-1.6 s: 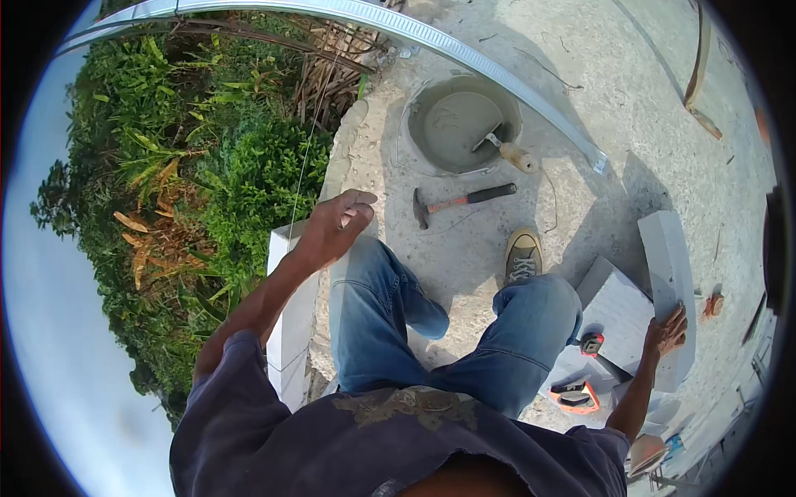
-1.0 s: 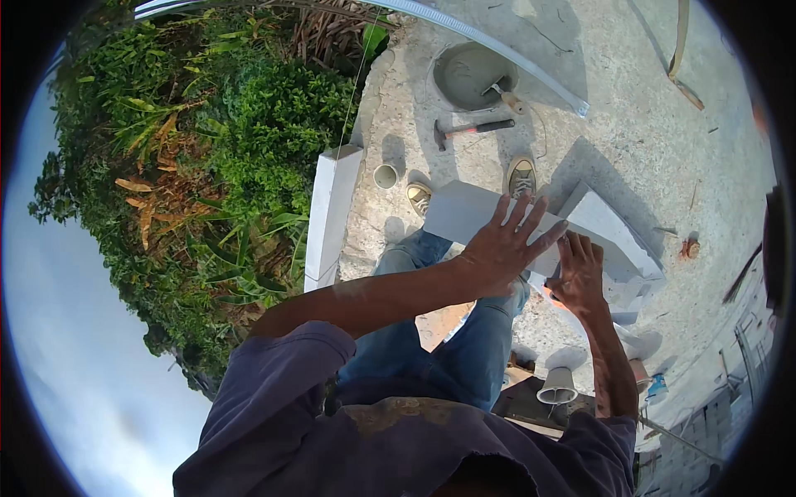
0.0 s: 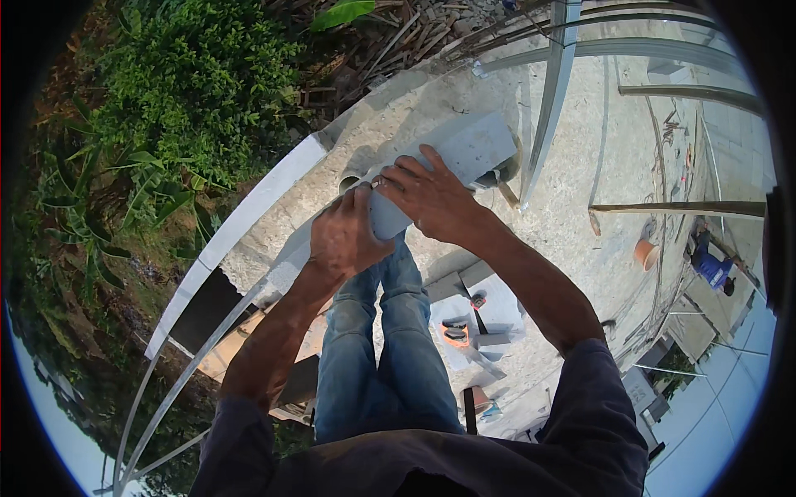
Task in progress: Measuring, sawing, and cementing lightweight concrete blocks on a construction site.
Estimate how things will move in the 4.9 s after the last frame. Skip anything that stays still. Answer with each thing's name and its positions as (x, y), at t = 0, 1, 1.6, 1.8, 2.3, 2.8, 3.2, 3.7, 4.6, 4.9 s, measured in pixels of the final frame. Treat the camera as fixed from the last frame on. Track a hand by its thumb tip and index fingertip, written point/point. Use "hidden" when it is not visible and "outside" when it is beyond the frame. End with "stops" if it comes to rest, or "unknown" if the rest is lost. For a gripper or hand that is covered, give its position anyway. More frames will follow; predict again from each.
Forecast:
long gray concrete block: (398, 199) (392, 102) (401, 96) (391, 101) (397, 98) (395, 101) (392, 100) stops
hammer with orange and black handle: (442, 182) (442, 182) (442, 182) (442, 182) (442, 182) (442, 182) (442, 182) (442, 182) (442, 182) (435, 203)
left hand: (384, 233)/(371, 192) (393, 113)/(387, 91) (405, 104)/(400, 84) (396, 113)/(391, 90) (399, 112)/(394, 89) (396, 116)/(388, 90) (393, 119)/(382, 93) (392, 114)/(380, 89) (391, 115)/(371, 84) (394, 101)/(374, 82)
right hand: (413, 204)/(384, 189) (436, 102)/(404, 73) (446, 95)/(417, 70) (435, 101)/(406, 77) (438, 97)/(409, 75) (421, 96)/(403, 83) (404, 95)/(391, 85) (397, 92)/(385, 82) (445, 192)/(449, 184) (429, 218)/(431, 216)

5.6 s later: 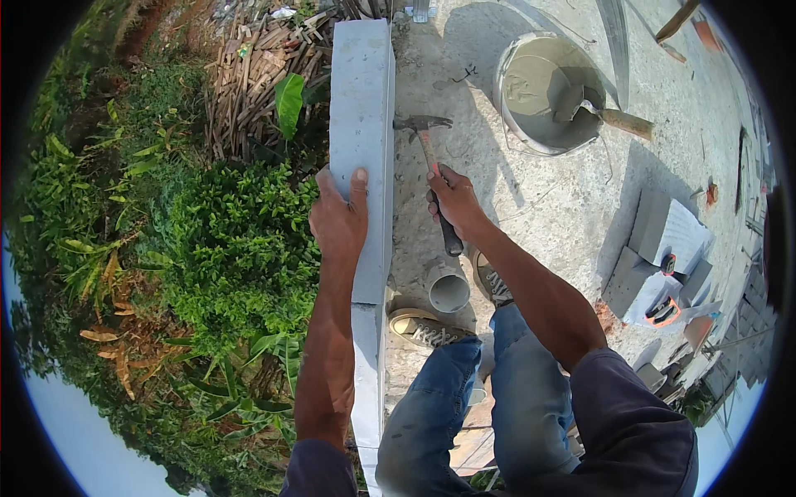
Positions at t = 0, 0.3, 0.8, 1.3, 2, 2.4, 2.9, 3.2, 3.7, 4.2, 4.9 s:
long gray concrete block: (361, 162) (363, 159) (358, 171) (360, 198) (359, 201) (361, 181) (369, 166) (366, 165) (367, 165) (364, 178) (362, 187)
hammer with orange and black handle: (435, 176) (451, 172) (452, 184) (460, 216) (446, 255) (451, 230) (456, 192) (448, 191) (454, 191) (513, 203) (463, 221)
left hand: (362, 171)/(329, 170) (351, 181)/(328, 182) (336, 178)/(323, 182) (338, 180)/(324, 180) (345, 175)/(326, 165) (344, 178)/(319, 161) (361, 187)/(321, 151) (355, 188)/(318, 152) (357, 187)/(321, 154) (371, 181)/(340, 145) (365, 181)/(360, 151)
right hand: (430, 176)/(428, 186) (434, 183)/(432, 190) (430, 180)/(425, 184) (446, 200)/(440, 204) (441, 243)/(439, 245) (440, 227)/(436, 223) (436, 194)/(431, 189) (431, 201)/(423, 193) (438, 195)/(431, 190) (520, 204)/(513, 185) (461, 201)/(462, 200)

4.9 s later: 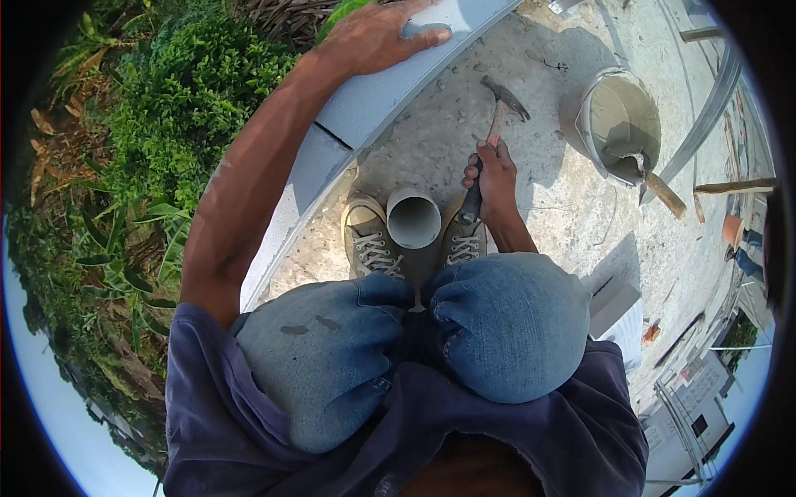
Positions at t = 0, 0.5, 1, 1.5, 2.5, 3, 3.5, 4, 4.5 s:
long gray concrete block: (410, 52) (400, 60) (405, 60) (413, 51) (413, 38) (448, 31) (440, 30) (435, 31) outside
hammer with orange and black handle: (490, 147) (476, 143) (475, 148) (486, 140) (478, 133) (515, 179) stops
left hand: (421, 46)/(438, 24) (409, 40)/(424, 19) (405, 40)/(411, 16) (424, 31)/outside (426, 38)/outside (425, 35)/outside (415, 37)/outside (436, 44)/outside outside
right hand: (483, 141)/(483, 143) (465, 145)/(465, 147) (469, 144)/(466, 144) (462, 137)/(461, 136) (471, 135)/(470, 137) (508, 204)/(516, 187) (520, 236)/(539, 221) (518, 237)/(536, 224) (522, 252)/(541, 243)

